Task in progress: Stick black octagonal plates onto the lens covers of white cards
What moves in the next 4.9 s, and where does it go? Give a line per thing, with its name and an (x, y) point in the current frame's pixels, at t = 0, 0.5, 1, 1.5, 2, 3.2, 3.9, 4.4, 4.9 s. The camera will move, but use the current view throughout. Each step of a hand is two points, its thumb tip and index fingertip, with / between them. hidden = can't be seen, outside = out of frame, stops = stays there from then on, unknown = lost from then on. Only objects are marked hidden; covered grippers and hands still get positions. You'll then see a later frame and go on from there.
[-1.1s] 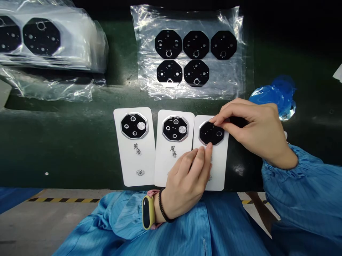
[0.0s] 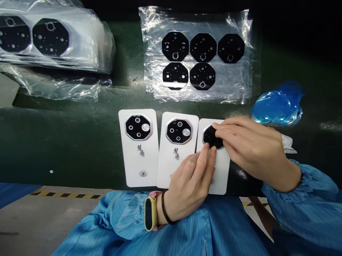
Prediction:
white card with lens cover: (214, 156) (214, 156) (214, 156) (229, 159) hidden hidden hidden hidden hidden
black octagonal plate: (214, 137) (213, 137) (217, 139) (277, 156) hidden hidden hidden hidden hidden
left hand: (209, 166)/(213, 150) (207, 168)/(213, 153) (211, 171)/(217, 156) unknown
right hand: (224, 130)/(210, 141) (215, 134)/(210, 141) (252, 129)/(233, 127) (302, 132)/(333, 126) unknown

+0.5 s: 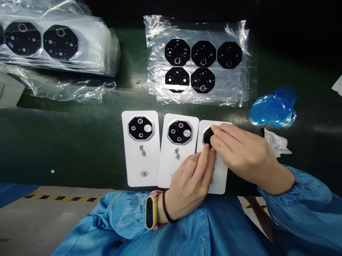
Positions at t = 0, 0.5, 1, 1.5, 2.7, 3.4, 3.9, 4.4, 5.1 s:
white card with lens cover: (214, 157) (214, 157) (228, 158) hidden hidden hidden hidden hidden hidden
black octagonal plate: (213, 137) (217, 140) (271, 154) hidden hidden hidden hidden hidden hidden
right hand: (215, 134)/(209, 142) (249, 130)/(231, 128) (293, 132)/(318, 127) unknown

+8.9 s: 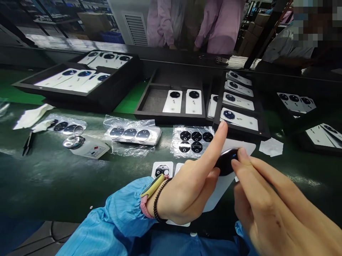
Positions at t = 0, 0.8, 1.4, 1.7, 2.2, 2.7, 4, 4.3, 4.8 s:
white card with lens cover: (224, 175) (226, 175) (217, 183) (210, 188) (212, 186) (219, 189) (218, 184) stops
white card with lens cover: hidden (177, 201) (177, 201) (177, 201) (177, 201) (177, 201) (177, 201) (179, 192) (186, 190)
black octagonal plate: (228, 162) (235, 170) (229, 166) (220, 159) (220, 160) (224, 162) (209, 167) stops
left hand: (222, 171)/(221, 126) (223, 175)/(255, 154) (227, 151)/(237, 154) (219, 140)/(226, 148) (213, 142)/(227, 151) (211, 144)/(231, 152) (177, 204)/(184, 196) (181, 196)/(174, 181) (183, 193)/(183, 172)
right hand: (238, 173)/(226, 166) (255, 166)/(259, 153) (247, 157)/(245, 145) (250, 158)/(238, 134) (234, 159)/(227, 139) (236, 158)/(232, 138) (211, 160)/(209, 154) (194, 152)/(194, 144) (193, 152)/(194, 142)

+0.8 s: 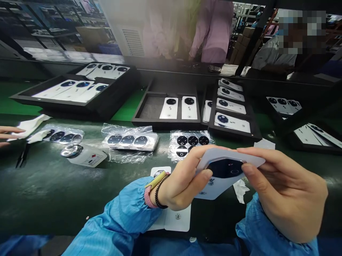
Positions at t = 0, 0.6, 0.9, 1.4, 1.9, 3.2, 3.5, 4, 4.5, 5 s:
white card with lens cover: (220, 175) (212, 184) (206, 189) (208, 187) (214, 189) (215, 186) stops
white card with lens cover: (179, 212) (179, 212) (179, 212) (179, 212) (179, 212) (179, 212) (160, 190) (180, 192) (185, 194) (189, 195)
black octagonal plate: (226, 168) (221, 165) (214, 159) (215, 161) (219, 162) (207, 170) stops
black octagonal plate: (193, 151) (193, 151) (193, 151) (193, 151) (193, 151) (193, 151) (192, 151) (193, 150) (192, 154) (186, 179)
left hand: (211, 171)/(233, 150) (214, 150)/(224, 152) (207, 141)/(214, 148) (203, 143)/(216, 150) (201, 145)/(218, 151) (175, 207)/(182, 199) (179, 199)/(172, 185) (181, 197)/(181, 175) (180, 198)/(180, 173) (179, 182)/(179, 186)
right hand: (238, 162)/(237, 149) (233, 155)/(228, 144) (235, 155)/(223, 135) (222, 157)/(215, 140) (224, 156)/(219, 139) (207, 162)/(205, 156) (191, 156)/(191, 148) (190, 156)/(191, 146) (194, 150)/(189, 151) (182, 173)/(178, 168)

